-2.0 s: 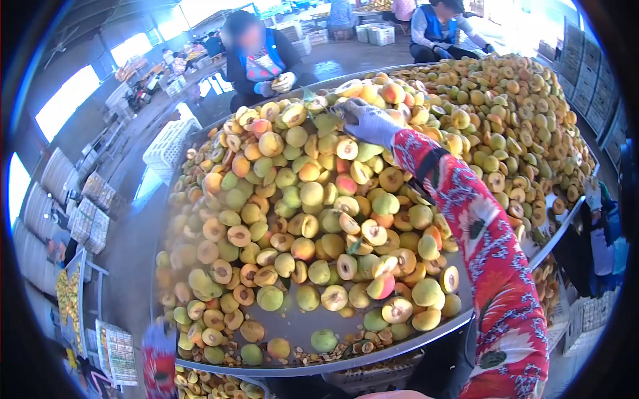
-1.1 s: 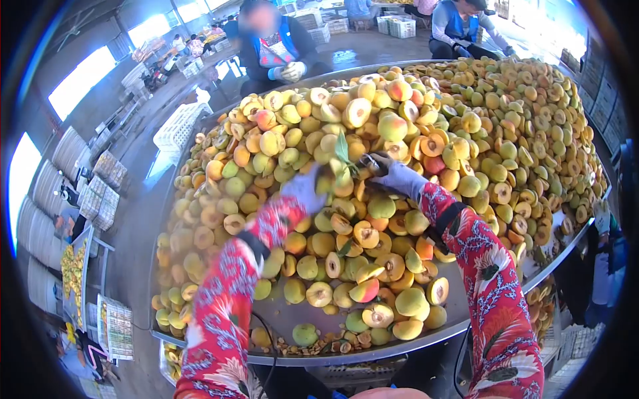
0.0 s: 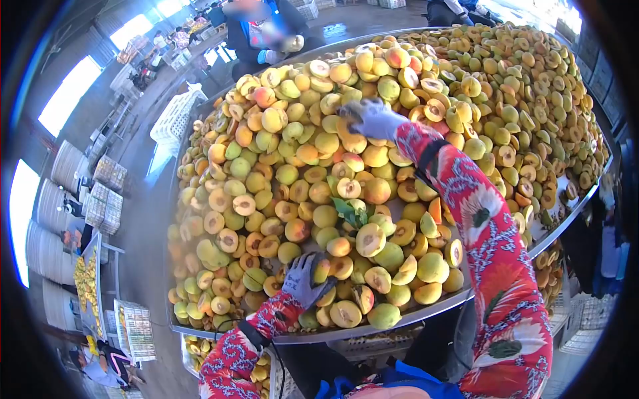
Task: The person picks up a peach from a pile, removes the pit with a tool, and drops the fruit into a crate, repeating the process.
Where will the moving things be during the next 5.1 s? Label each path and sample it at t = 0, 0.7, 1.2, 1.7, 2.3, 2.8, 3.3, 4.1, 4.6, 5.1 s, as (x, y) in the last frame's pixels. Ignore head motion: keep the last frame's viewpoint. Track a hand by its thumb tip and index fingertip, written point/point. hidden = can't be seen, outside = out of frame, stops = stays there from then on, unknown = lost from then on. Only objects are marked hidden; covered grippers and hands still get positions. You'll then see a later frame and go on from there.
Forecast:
metal pitting tool with wooden handle: (349, 113) (401, 219) (432, 307) (372, 375) (373, 373) (380, 384) (391, 390) (387, 383) (390, 373) (369, 373)
yellow peach half: (321, 270) (285, 299) (339, 351) (355, 368) (367, 359) (374, 359) (381, 368) (267, 371) hidden hidden
yellow peach half: (345, 313) (345, 313) (345, 313) (345, 313) (345, 313) (345, 313) (345, 313) (345, 313) (347, 315) (357, 366)
large pale peach half: hidden (386, 224) (410, 299) stops
left hand: (333, 282)/(320, 255) (289, 297)/(284, 286) (312, 346)/(332, 335) (339, 366)/(358, 348) (356, 357)/(361, 347) (369, 358)/(371, 347) (375, 368)/(380, 355) (257, 365)/(251, 358) (342, 319)/(333, 298) (352, 364)/(356, 348)
right hand: (351, 128)/(347, 103) (399, 235)/(398, 209) (419, 321)/(429, 300) (369, 387)/(382, 378) (371, 381)/(377, 377) (377, 382)/(375, 387) (393, 380)/(385, 394) (384, 371)/(374, 384) (389, 379)/(384, 380) (371, 384)/(383, 377)

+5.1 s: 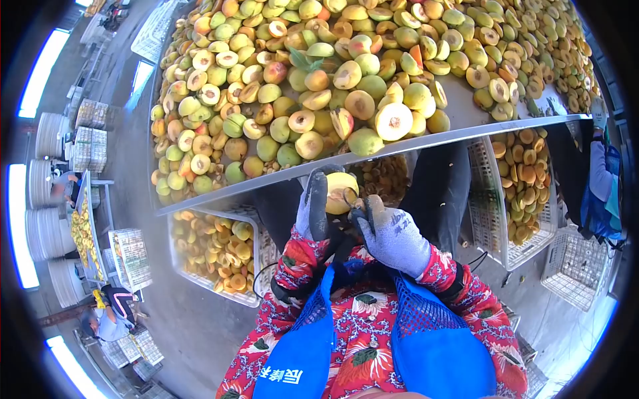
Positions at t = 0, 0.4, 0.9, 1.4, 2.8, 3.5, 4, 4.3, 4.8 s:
metal pitting tool with wooden handle: (353, 202) (355, 212) (370, 224) (385, 203) (388, 182) (398, 208) (393, 208) (383, 206) (386, 192)
yellow peach half: (339, 193) (350, 196) (356, 202) (286, 206) hidden hidden hidden hidden hidden
large pale peach half: (393, 122) (393, 122) (393, 122) (393, 122) (378, 171) (383, 181) (373, 181) (263, 214) hidden
left hand: (334, 185)/(338, 173) (335, 188)/(342, 181) (344, 194)/(350, 185) (284, 206)/(270, 195) (369, 159)/(375, 150) (378, 178)/(375, 158) (360, 172)/(366, 168) (252, 213)/(244, 207) (260, 199)/(250, 190)
right hand: (357, 218)/(370, 211) (352, 226)/(358, 227) (372, 210)/(366, 231) (392, 193)/(385, 216) (386, 199)/(399, 196) (400, 194)/(395, 215) (398, 195)/(395, 217) (390, 196)/(375, 215) (382, 198)/(380, 202)

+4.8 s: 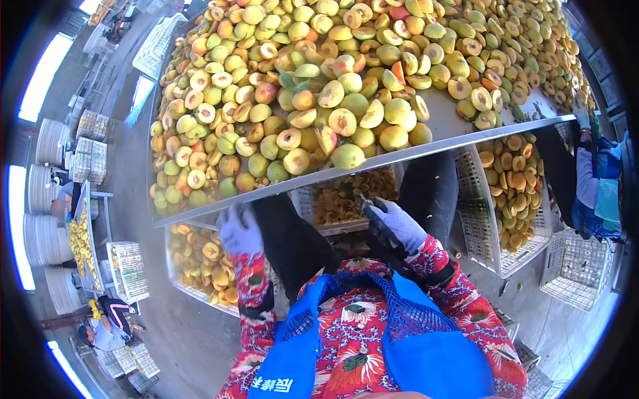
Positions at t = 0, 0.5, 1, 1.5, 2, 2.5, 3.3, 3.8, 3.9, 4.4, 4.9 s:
metal pitting tool with wooden handle: (369, 204) (392, 198) (384, 188) (383, 202) (379, 212) (400, 228) (369, 210) (392, 204) (395, 199) (405, 179) (399, 197)
green-skinned peach half: (347, 157) (339, 156) (360, 194) (366, 193) (371, 200) (387, 203) hidden hidden hidden hidden hidden
yellow-orange peach half: (342, 122) (342, 122) (342, 122) (342, 122) (342, 122) (342, 122) (342, 122) (342, 126) (340, 128) (369, 160) (391, 186)
left hand: (250, 211)/(241, 203) (349, 160)/(338, 141) (347, 178)/(359, 173) (368, 184)/(369, 177) (365, 189)/(367, 186) (378, 192)/(384, 188) (221, 232)/(203, 235) (341, 135)/(339, 108) (341, 136)/(335, 111) (370, 158)/(372, 147) (393, 181)/(390, 175)
right hand: (365, 210)/(364, 214) (392, 209)/(389, 212) (384, 208)/(390, 202) (379, 218)/(392, 212) (376, 222)/(383, 224) (399, 211)/(395, 231) (369, 196)/(361, 217) (398, 201)/(382, 211) (402, 199)/(386, 212) (409, 200)/(411, 196) (401, 209)/(408, 202)

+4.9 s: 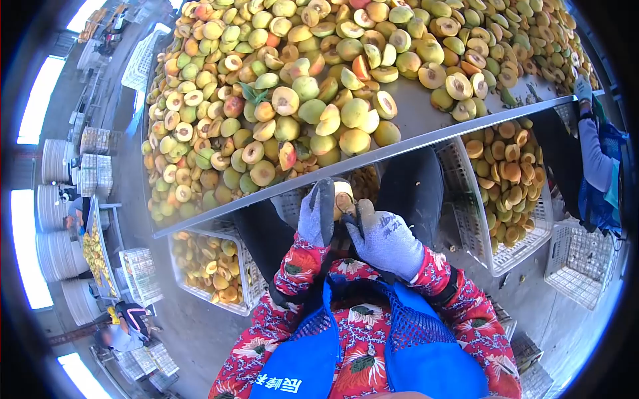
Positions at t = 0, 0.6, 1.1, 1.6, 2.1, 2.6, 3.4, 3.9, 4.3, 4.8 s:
metal pitting tool with wooden handle: (349, 209) (356, 221) (337, 218) (332, 214) (332, 200) (335, 208) (342, 217) (334, 222) (336, 216) (377, 170)
yellow peach half: (286, 101) (286, 101) (286, 101) (283, 116) (309, 181) (326, 193) (339, 198) (257, 217) hidden hidden
yellow-green peach half: (323, 143) (323, 143) (323, 143) (323, 143) (323, 143) (323, 143) (323, 143) (323, 143) (323, 142) (349, 178)
left hand: (341, 194)/(343, 186) (317, 189)/(322, 183) (225, 166)/(202, 158) (285, 127)/(271, 110) (291, 169)/(307, 164) (319, 190)/(319, 180) (329, 191)/(334, 188) (250, 212)/(248, 206) (317, 143)/(297, 126) (340, 197)/(334, 159)
right hand: (351, 223)/(360, 214) (362, 209)/(357, 235) (332, 204)/(319, 213) (337, 212)/(323, 213) (335, 219)/(344, 211) (333, 221)/(344, 214) (346, 216)/(346, 233) (337, 208)/(330, 231) (335, 224)/(343, 221) (366, 179)/(361, 186)

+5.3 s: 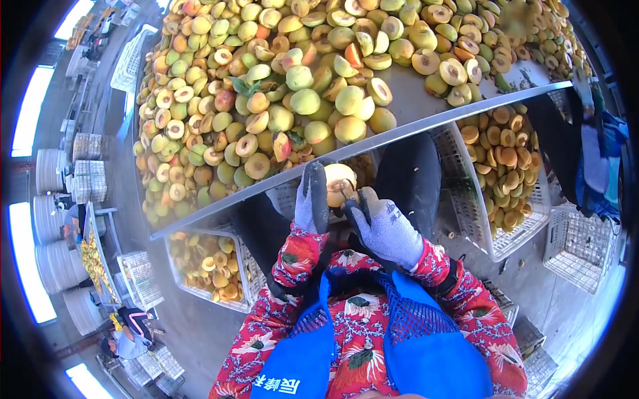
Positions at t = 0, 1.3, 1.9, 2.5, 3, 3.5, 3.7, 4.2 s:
metal pitting tool with wooden handle: (348, 192) (343, 224) (323, 211) (340, 179) (326, 196) (325, 198) (326, 197) hidden
yellow-green peach half: (337, 185) (313, 195) hidden hidden hidden hidden hidden hidden
pale yellow-green peach half: (318, 133) (318, 133) (318, 133) (302, 133) (312, 179) (315, 190) (318, 187) (326, 192)
left hand: (317, 172)/(330, 166) (313, 202)/(302, 181) (203, 220)/(190, 218) (283, 129)/(297, 116) (314, 182)/(304, 169) (292, 183)/(313, 172) (306, 191)/(309, 173) (316, 186)/(320, 179)
right hand: (354, 209)/(362, 203) (338, 208)/(337, 232) (321, 201)/(320, 222) (343, 191)/(343, 206) (330, 215)/(339, 207) (326, 214)/(332, 211) (327, 213)/(328, 212) (332, 204)/(334, 229)

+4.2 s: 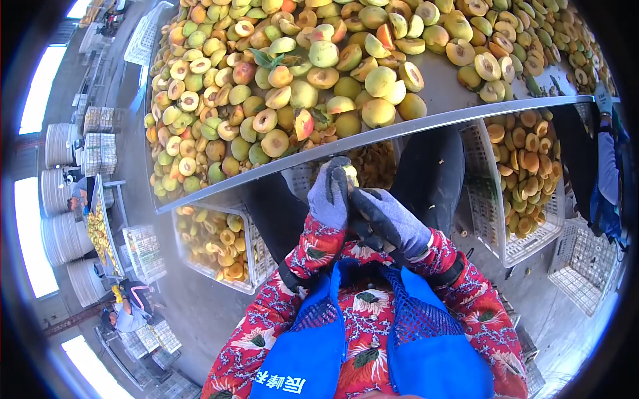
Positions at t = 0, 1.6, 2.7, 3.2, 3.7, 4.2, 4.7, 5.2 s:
metal pitting tool with wooden handle: hidden (344, 197) (319, 215) (331, 204) (349, 188) (428, 161) (462, 82) (459, 81)
pale yellow-green peach half: (348, 177) (336, 182) hidden hidden hidden hidden hidden hidden
left hand: (339, 170)/(343, 162) (321, 182)/(318, 175) (199, 228)/(188, 228) (203, 251)/(197, 252) (173, 205)/(164, 201) (337, 62)/(331, 33) (315, 43)/(308, 27) outside
right hand: (357, 191)/(355, 218) (355, 190)/(346, 218) (340, 188)/(330, 208) (329, 177)/(315, 195) (341, 197)/(350, 203) (416, 179)/(422, 161) (462, 88)/(466, 77) (461, 88)/(464, 77)

